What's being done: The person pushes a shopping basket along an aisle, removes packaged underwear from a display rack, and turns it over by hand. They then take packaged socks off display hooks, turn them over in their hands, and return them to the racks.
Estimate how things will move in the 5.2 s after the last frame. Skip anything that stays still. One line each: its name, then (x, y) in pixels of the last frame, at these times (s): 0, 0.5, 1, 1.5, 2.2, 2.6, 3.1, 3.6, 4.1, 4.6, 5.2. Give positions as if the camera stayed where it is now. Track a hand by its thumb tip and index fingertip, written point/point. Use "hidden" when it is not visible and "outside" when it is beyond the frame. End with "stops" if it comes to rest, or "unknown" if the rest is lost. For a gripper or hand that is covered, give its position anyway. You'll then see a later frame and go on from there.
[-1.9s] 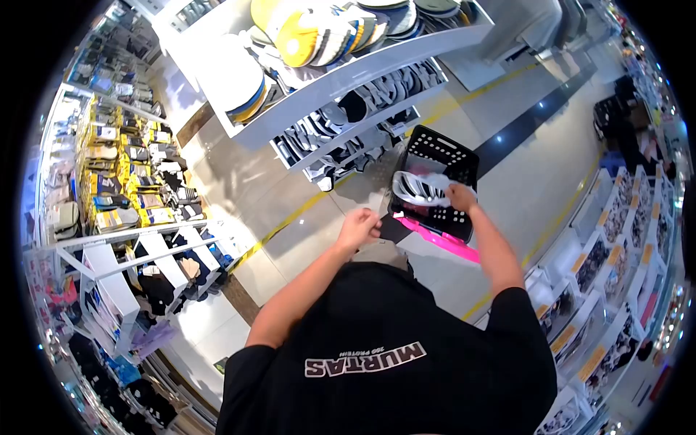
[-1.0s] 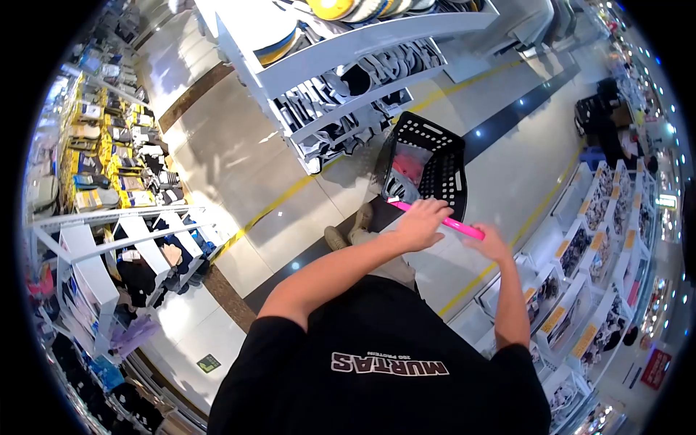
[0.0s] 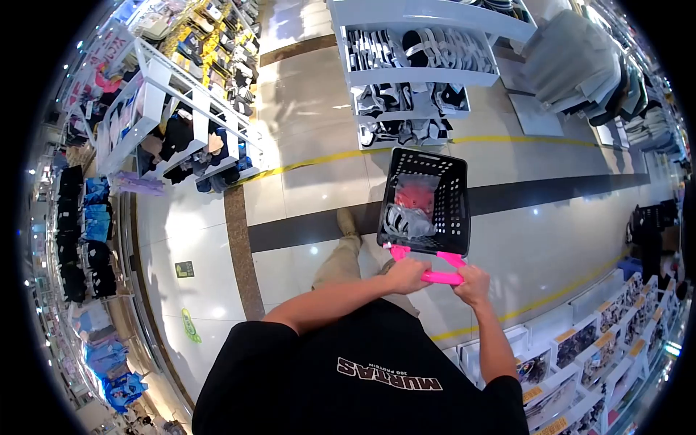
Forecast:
black shopping basket with pink handle: (425, 204) (408, 221) (363, 216) (297, 194) (278, 143) (270, 113) (268, 85) (267, 69) (259, 56) (260, 41) (262, 19)
left hand: (430, 284)/(425, 274) (456, 309)/(460, 295) (438, 272)/(431, 265) (326, 243)/(324, 231) (274, 194)/(274, 193) (256, 152)/(252, 149) (249, 99)/(245, 102) (246, 77)/(242, 80) (242, 53)/(239, 55) (243, 38)/(239, 39) (245, 19)/(241, 20)
right hand: (454, 278)/(460, 278) (477, 274)/(482, 273) (443, 231)/(445, 227) (341, 207)/(345, 204) (296, 181)/(301, 177) (276, 139)/(279, 137) (267, 93)/(270, 91) (265, 73)/(266, 71) (261, 47)/(261, 46) (259, 34)/(260, 31) (259, 15)/(260, 14)

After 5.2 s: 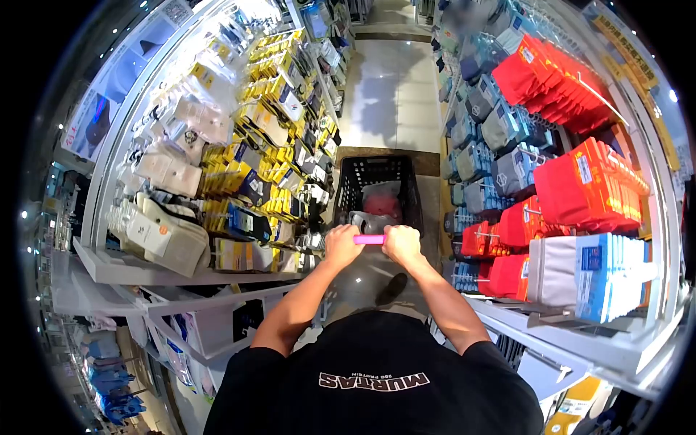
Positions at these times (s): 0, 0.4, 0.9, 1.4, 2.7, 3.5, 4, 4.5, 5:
black shopping basket with pink handle: (377, 196) (382, 175) (382, 139) (376, 110) (390, 63) (388, 47) (392, 38) (401, 29) (403, 19)
left hand: (363, 240)/(356, 237) (362, 198)/(355, 200) (361, 146)/(356, 147) (362, 108)/(358, 110) (377, 47)/(373, 48) (378, 32)/(375, 31) (379, 24)/(379, 22) (387, 14)/(385, 14) (393, 7)/(391, 7)
right hand: (388, 241)/(390, 237) (385, 209)/(388, 204) (384, 154)/(388, 154) (382, 115)/(386, 116) (392, 51)/(396, 53) (389, 32)/(394, 32) (394, 25)/(396, 21) (399, 14)/(402, 11) outside

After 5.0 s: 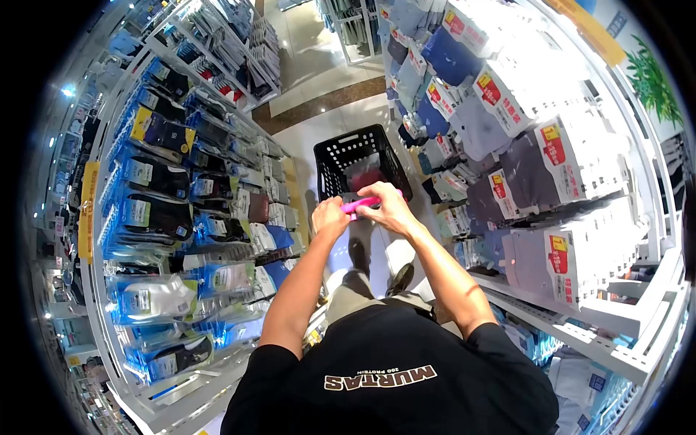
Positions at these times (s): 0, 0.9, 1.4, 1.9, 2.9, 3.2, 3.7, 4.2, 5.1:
black shopping basket with pink handle: (360, 169) (345, 146) (341, 138) stops
pale gray underwear pack: (541, 264) (541, 264) (541, 264) (548, 254) (463, 224) (441, 206) (410, 219) (402, 191) (415, 218)
left hand: (346, 211)/(341, 208) (334, 154)/(329, 150) (341, 136)/(339, 114) (407, 229)/(416, 222) (463, 216)/(471, 221) (444, 191)/(453, 205) (411, 208)/(416, 214) (398, 163)/(408, 180) (407, 200)/(420, 205)
right hand: (361, 209)/(363, 195) (265, 118)/(278, 122) (514, 278)/(518, 282) (552, 264)/(565, 273) (484, 242)/(510, 243) (414, 217)/(432, 208) (452, 237)/(445, 228) (389, 194)/(417, 191) (439, 225)/(442, 217)

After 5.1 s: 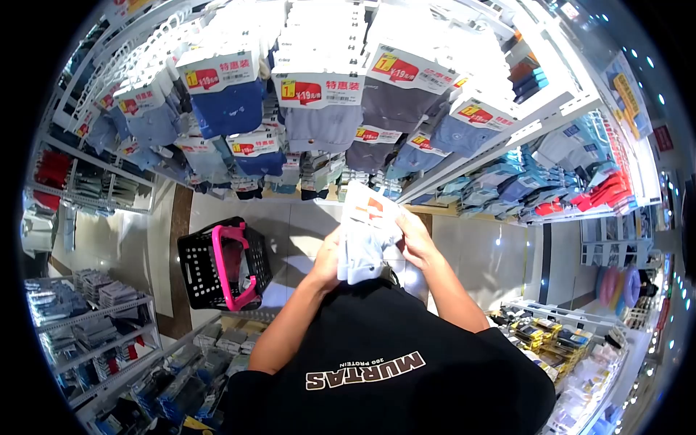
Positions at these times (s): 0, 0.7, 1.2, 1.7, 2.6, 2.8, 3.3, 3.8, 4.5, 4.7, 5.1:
pale gray underwear pack: (368, 232) (470, 141) (476, 132) stops
dark gray underwear pack: (401, 89) (401, 89) (401, 89) (417, 93) (326, 233) (322, 238) (342, 244) (334, 241) (330, 246) (343, 242) (429, 130)
left hand: (357, 235)/(365, 224) (348, 237)/(353, 240) (332, 243)/(336, 245) (320, 242)/(326, 243) (302, 228)/(316, 219) (297, 232)/(309, 218) (310, 231)/(327, 229) (307, 231)/(314, 223) (300, 229)/(310, 234) (315, 236)/(322, 242) (306, 191)/(306, 188)
right hand: (392, 214)/(381, 206) (506, 129)/(499, 119) (432, 130)/(461, 108) (447, 91)/(449, 82) (333, 282)/(325, 246) (328, 254)/(327, 244) (354, 223)/(343, 221) (340, 279)/(332, 234) (378, 222)/(346, 234) (370, 207)/(357, 201) (456, 124)/(462, 104)

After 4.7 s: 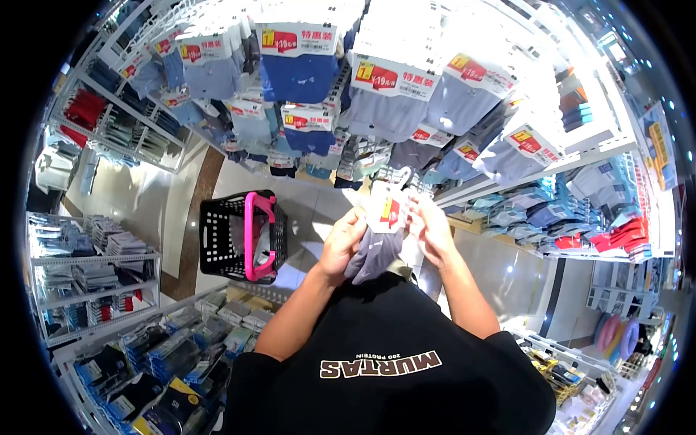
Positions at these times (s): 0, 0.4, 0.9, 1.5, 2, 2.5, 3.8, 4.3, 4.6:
dark gray underwear pack: (382, 231) (485, 140) (468, 97) stops
lavender gray underwear pack: (388, 99) (388, 99) (392, 99) (411, 139) (365, 224) (365, 225) (369, 214) (408, 134) (393, 96)
left hand: (364, 216)/(368, 223) (361, 172)/(360, 170) (373, 80)/(346, 57) (385, 120)/(390, 115) (348, 208)/(358, 203) (351, 206)/(363, 202) (344, 202)/(359, 198) (342, 218)/(346, 216) (333, 211)/(338, 211)
right hand: (418, 200)/(405, 193) (516, 138)/(521, 122) (486, 101)/(537, 93) (435, 136)/(429, 126) (384, 233)/(398, 204) (387, 220)/(382, 221) (403, 196)/(412, 183) (435, 120)/(432, 111) (415, 73)/(417, 64)

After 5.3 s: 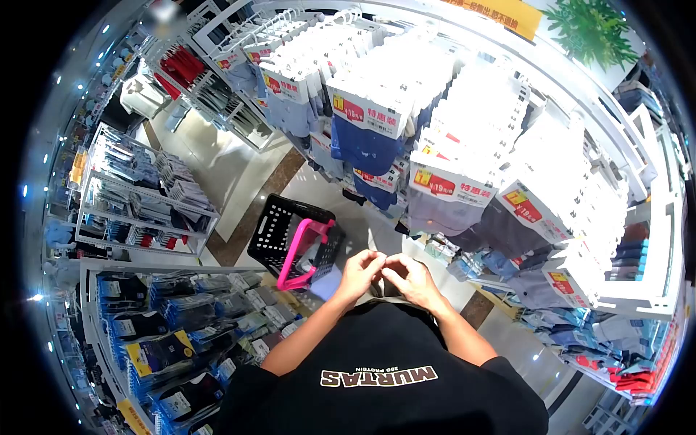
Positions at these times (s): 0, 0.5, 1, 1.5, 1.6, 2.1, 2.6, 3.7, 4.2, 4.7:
dark blue underwear pack: (367, 133) (367, 133) (363, 141) (353, 155) (335, 171) (292, 211) (313, 219) (327, 213) (329, 218) (384, 154)
left hand: (382, 256)/(385, 258) (321, 153)/(311, 134) (314, 128)/(314, 111) (284, 148)/(294, 138) (278, 160)/(291, 151) (274, 181)/(284, 190) (282, 187)/(294, 201) (306, 201)/(315, 193) (296, 200)/(313, 192) (303, 201)/(314, 207)
right hand: (387, 271)/(389, 264) (342, 200)/(384, 156) (334, 154)/(386, 132) (321, 155)/(373, 138) (301, 170)/(357, 150) (263, 234)/(273, 209) (310, 199)/(302, 202) (322, 198)/(318, 206) (336, 208)/(342, 205) (363, 152)/(389, 139)

